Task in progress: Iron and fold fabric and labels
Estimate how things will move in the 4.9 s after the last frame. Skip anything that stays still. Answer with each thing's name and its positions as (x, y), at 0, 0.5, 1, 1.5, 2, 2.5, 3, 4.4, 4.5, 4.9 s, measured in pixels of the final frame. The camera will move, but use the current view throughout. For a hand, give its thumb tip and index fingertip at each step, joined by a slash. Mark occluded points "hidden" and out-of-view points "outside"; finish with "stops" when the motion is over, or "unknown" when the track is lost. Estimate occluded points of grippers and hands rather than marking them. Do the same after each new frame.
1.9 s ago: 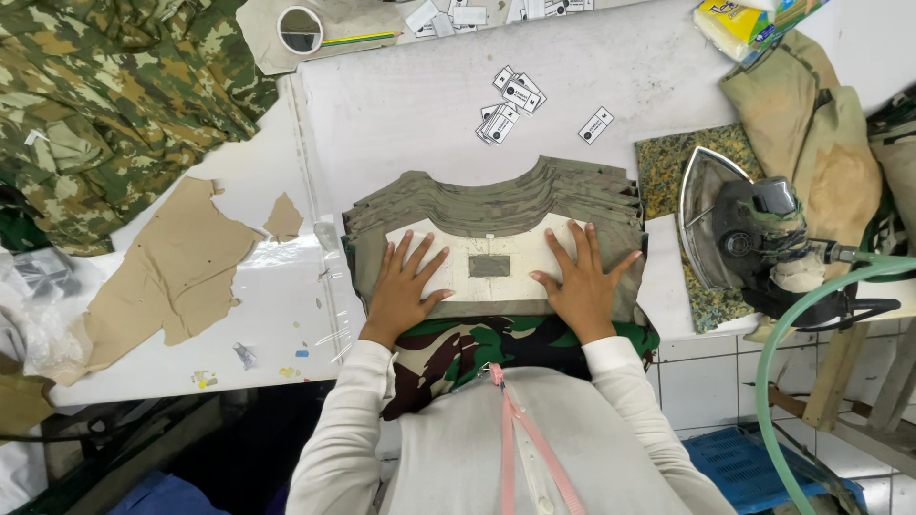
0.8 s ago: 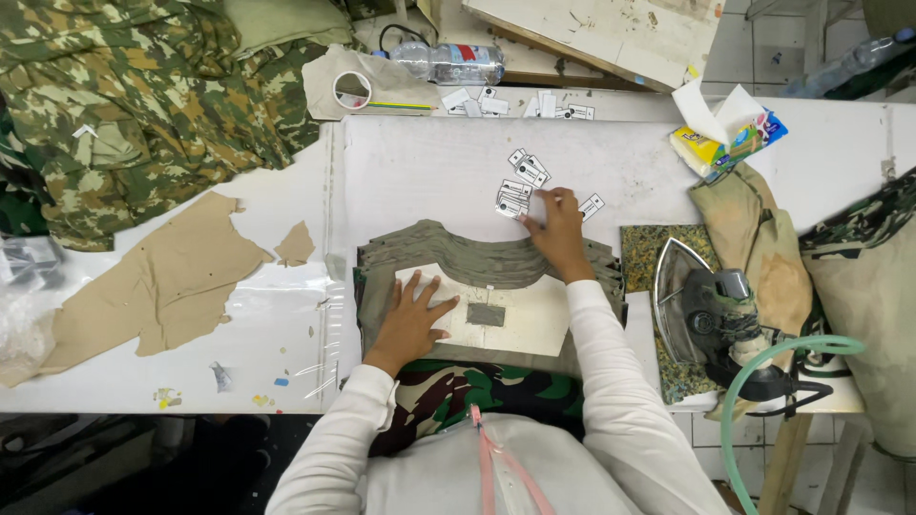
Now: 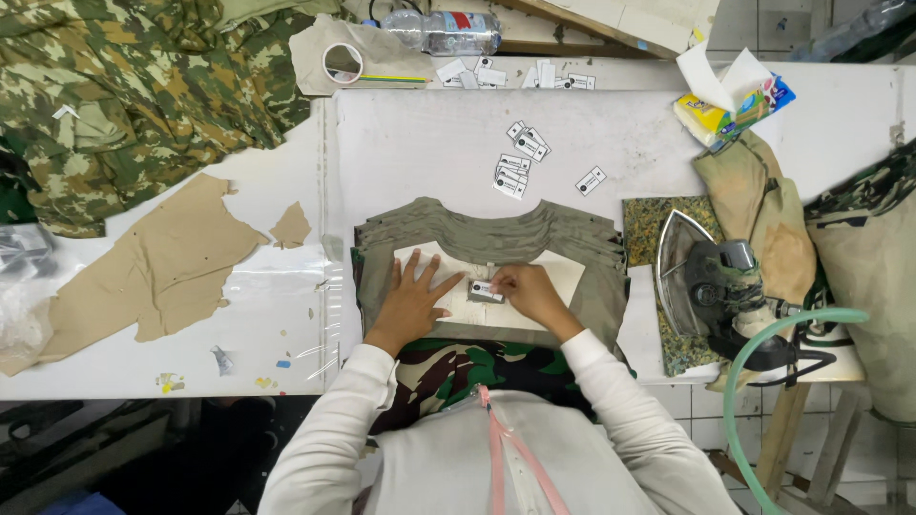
cream neckline template with window: (485, 292) (485, 295) (485, 295) (485, 295) (463, 288) (468, 294) (372, 207) (376, 176) stops
steam iron with green hose: (716, 289) (716, 289) (716, 289) (604, 291) (522, 307) (554, 302) (508, 305) (716, 289) stops
left hand: (450, 312)/(463, 273) (449, 315)/(470, 295) (445, 313)/(472, 292) (448, 317)/(470, 295) (451, 314)/(466, 283) (419, 294)/(382, 258) (322, 249)/(279, 244) (411, 441)/(412, 386) (404, 427)/(391, 408) (393, 423)/(391, 422)
right hand: (494, 289)/(491, 286) (494, 294)/(506, 277) (665, 255)/(723, 229) (610, 293)/(629, 268) (509, 303)/(528, 277) (533, 276)/(561, 270) (486, 304)/(507, 284) (580, 399)/(573, 394) (593, 407)/(589, 410) (594, 427)/(592, 426)

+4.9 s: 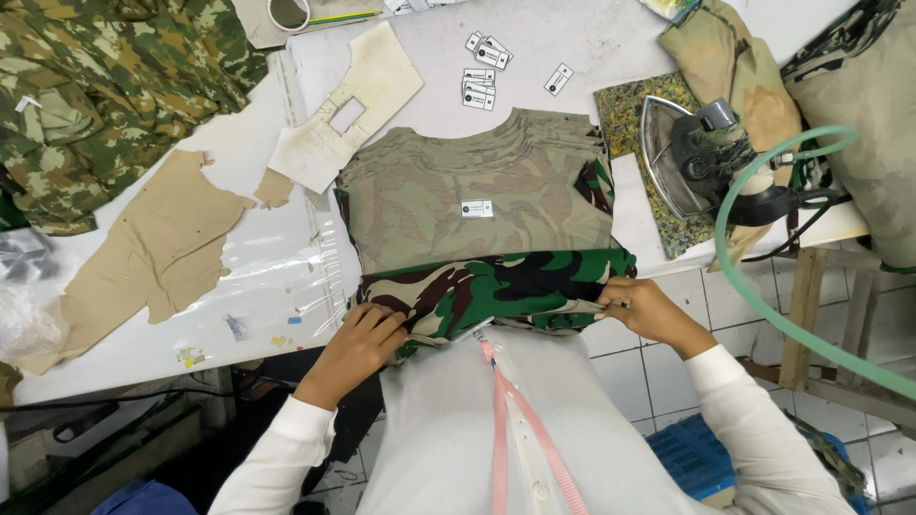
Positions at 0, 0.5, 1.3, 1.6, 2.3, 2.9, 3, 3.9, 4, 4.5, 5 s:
cream neckline template with window: (346, 116) (346, 116) (346, 116) (346, 116) (346, 116) (346, 116) (346, 116) (346, 116) (348, 118) (349, 121) (313, 114)
camouflage shirt panel: (490, 292) (489, 288) (485, 282) (485, 253) (477, 192) (491, 200) (493, 199) (481, 208) (478, 206) (469, 199) (475, 209)
left hand: (404, 335)/(401, 333) (400, 319)/(403, 319) (435, 271)/(447, 261) (414, 258)/(429, 250) (439, 173)/(447, 150) (488, 253)/(511, 248) (488, 254)/(511, 247) (379, 167)/(355, 145) (376, 159)/(355, 135) (314, 163)/(268, 174) (267, 160)/(196, 161)
right hand: (602, 314)/(600, 313) (583, 305)/(580, 299) (479, 295)/(494, 269) (601, 257)/(574, 244) (519, 260)/(502, 206) (586, 244)/(588, 234) (542, 215)/(539, 179) (539, 161)/(542, 161) (538, 159)/(539, 163) (472, 151)/(472, 141) (413, 170)/(413, 173)

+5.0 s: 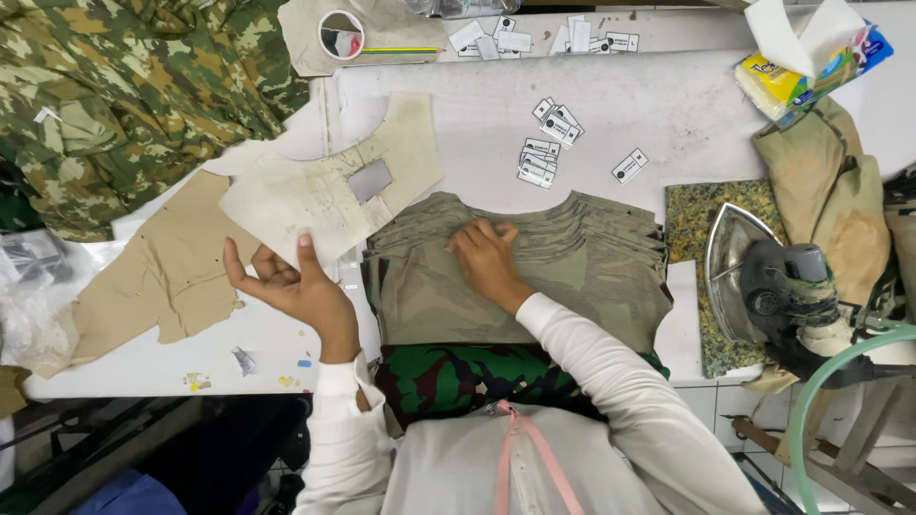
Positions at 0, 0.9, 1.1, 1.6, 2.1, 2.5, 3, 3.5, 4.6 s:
cream neckline template with window: (358, 183) (513, 292) (515, 290) (514, 294) (516, 296) stops
camouflage shirt panel: (515, 293) (514, 331) stops
left hand: (302, 244)/(225, 252) (480, 306)/(472, 264) (481, 308)/(475, 263) (482, 314)/(475, 267) (389, 264)/(381, 267) (466, 304)/(470, 281) (479, 322)/(482, 278) stops
right hand: (456, 243)/(456, 249) (574, 306)/(578, 271) (573, 298)/(581, 264) (562, 293)/(581, 260) (565, 296)/(583, 263) (565, 296)/(584, 263) stops

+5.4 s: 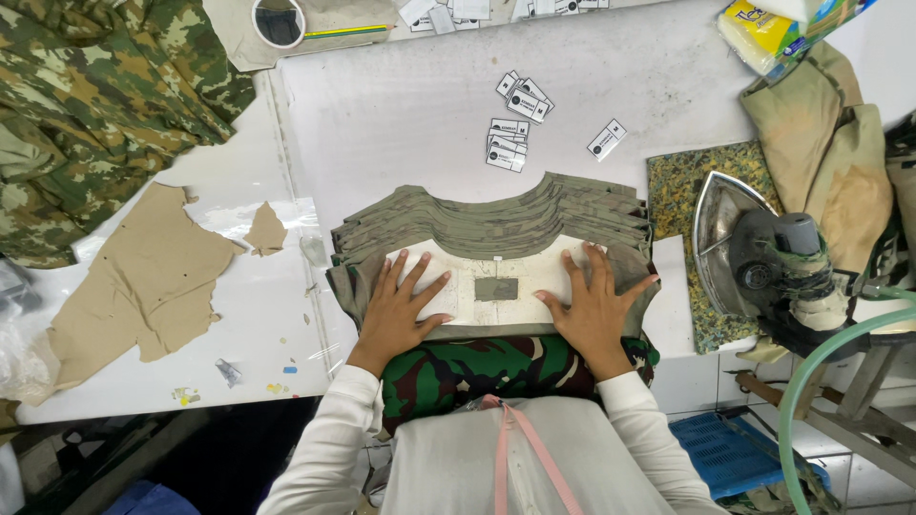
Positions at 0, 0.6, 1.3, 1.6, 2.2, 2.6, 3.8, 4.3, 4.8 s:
cream neckline template with window: (495, 289) (495, 293) (492, 297) (490, 295) (491, 291) (492, 289) (476, 301) (330, 235) (345, 172)
steam iron with green hose: (763, 262) (763, 262) (763, 262) (763, 262) (763, 262) (738, 266) (573, 299) (515, 319) (701, 270)
small white printed label: (607, 139) (607, 139) (504, 295) (489, 298) stops
left hand: (452, 318)/(451, 275) (452, 321)/(459, 276) (452, 328)/(465, 289) (451, 327)/(473, 295) (447, 324)/(470, 293) (447, 319)/(475, 288) (415, 303)/(364, 268) (278, 287)/(236, 286) (376, 405)/(398, 388)
right hand: (539, 287)/(566, 255) (573, 218)/(591, 200) (517, 285)/(514, 282) (501, 283)/(507, 286) (552, 269)/(579, 260) (751, 245)/(784, 225) (550, 294)/(579, 275) (495, 334)/(504, 301) (689, 252)/(727, 241)

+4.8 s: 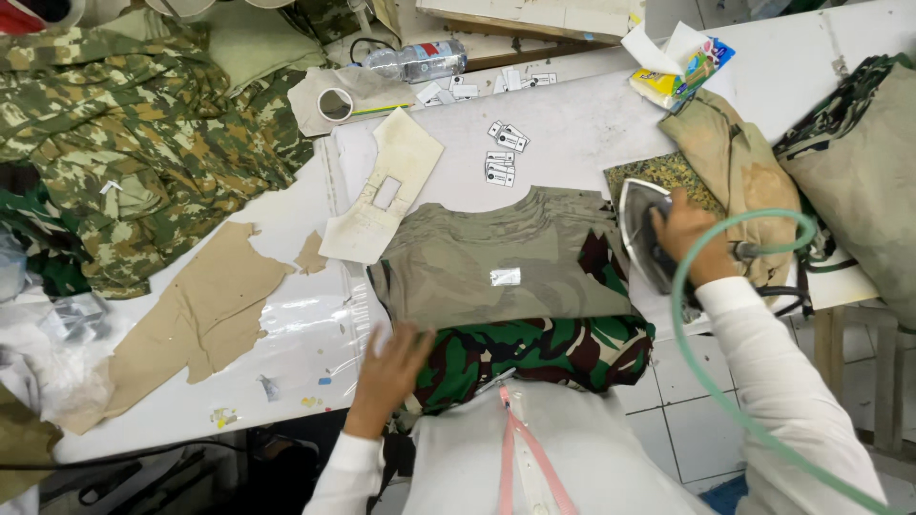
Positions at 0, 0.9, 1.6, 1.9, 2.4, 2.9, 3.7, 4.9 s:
cream neckline template with window: (385, 193) (385, 193) (385, 193) (385, 193) (385, 193) (400, 150) (495, 281) (501, 286)
steam iron with green hose: (664, 240) (700, 231) stops
camouflage shirt panel: (515, 352) (521, 350) (506, 280) (494, 277) (490, 283) (493, 283) (503, 319) (503, 319)
left hand: (417, 349)/(435, 331) (439, 384)/(439, 387) (428, 251)/(421, 257) (518, 292)/(524, 272) (387, 265)/(352, 252) (378, 189)/(369, 179) (466, 284)/(453, 252) (441, 287)/(431, 258)
right hand: (648, 220)/(673, 207) (631, 318)/(624, 319) (592, 252)/(590, 236) (547, 254)/(544, 241) (550, 237)/(548, 218) (562, 219)/(574, 217) (550, 261)/(542, 234) (535, 270)/(547, 236)

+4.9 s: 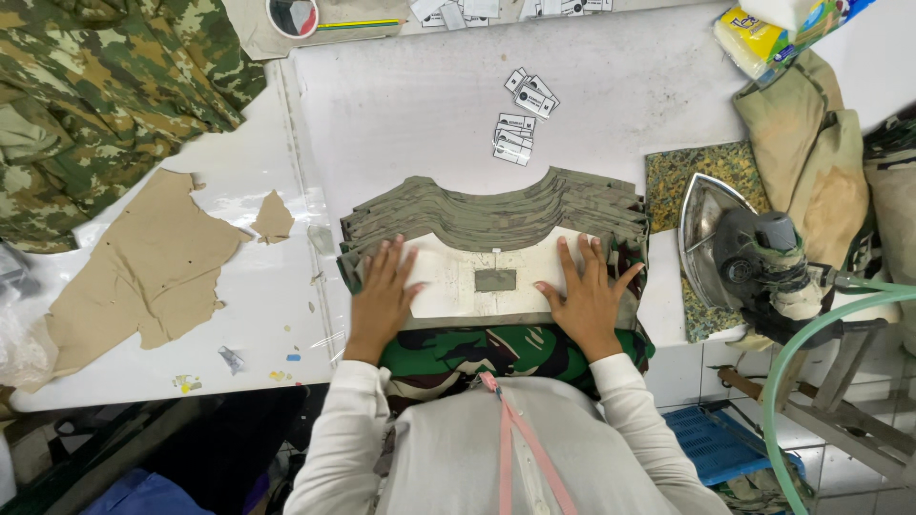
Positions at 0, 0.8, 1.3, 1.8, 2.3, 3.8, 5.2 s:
small white printed label: hidden hidden hidden hidden hidden (452, 135) (437, 156)
left hand: (425, 286)/(416, 248) (451, 307)/(441, 257) (451, 306)/(442, 257) (452, 306)/(442, 258) (451, 307)/(457, 268) (439, 308)/(447, 272) (444, 311)/(454, 274)
right hand: (538, 280)/(560, 241) (540, 279)/(559, 240) (541, 279)/(561, 241) (542, 280)/(561, 240) (549, 277)/(565, 246) (466, 143)/(472, 127) (506, 225)/(505, 208)

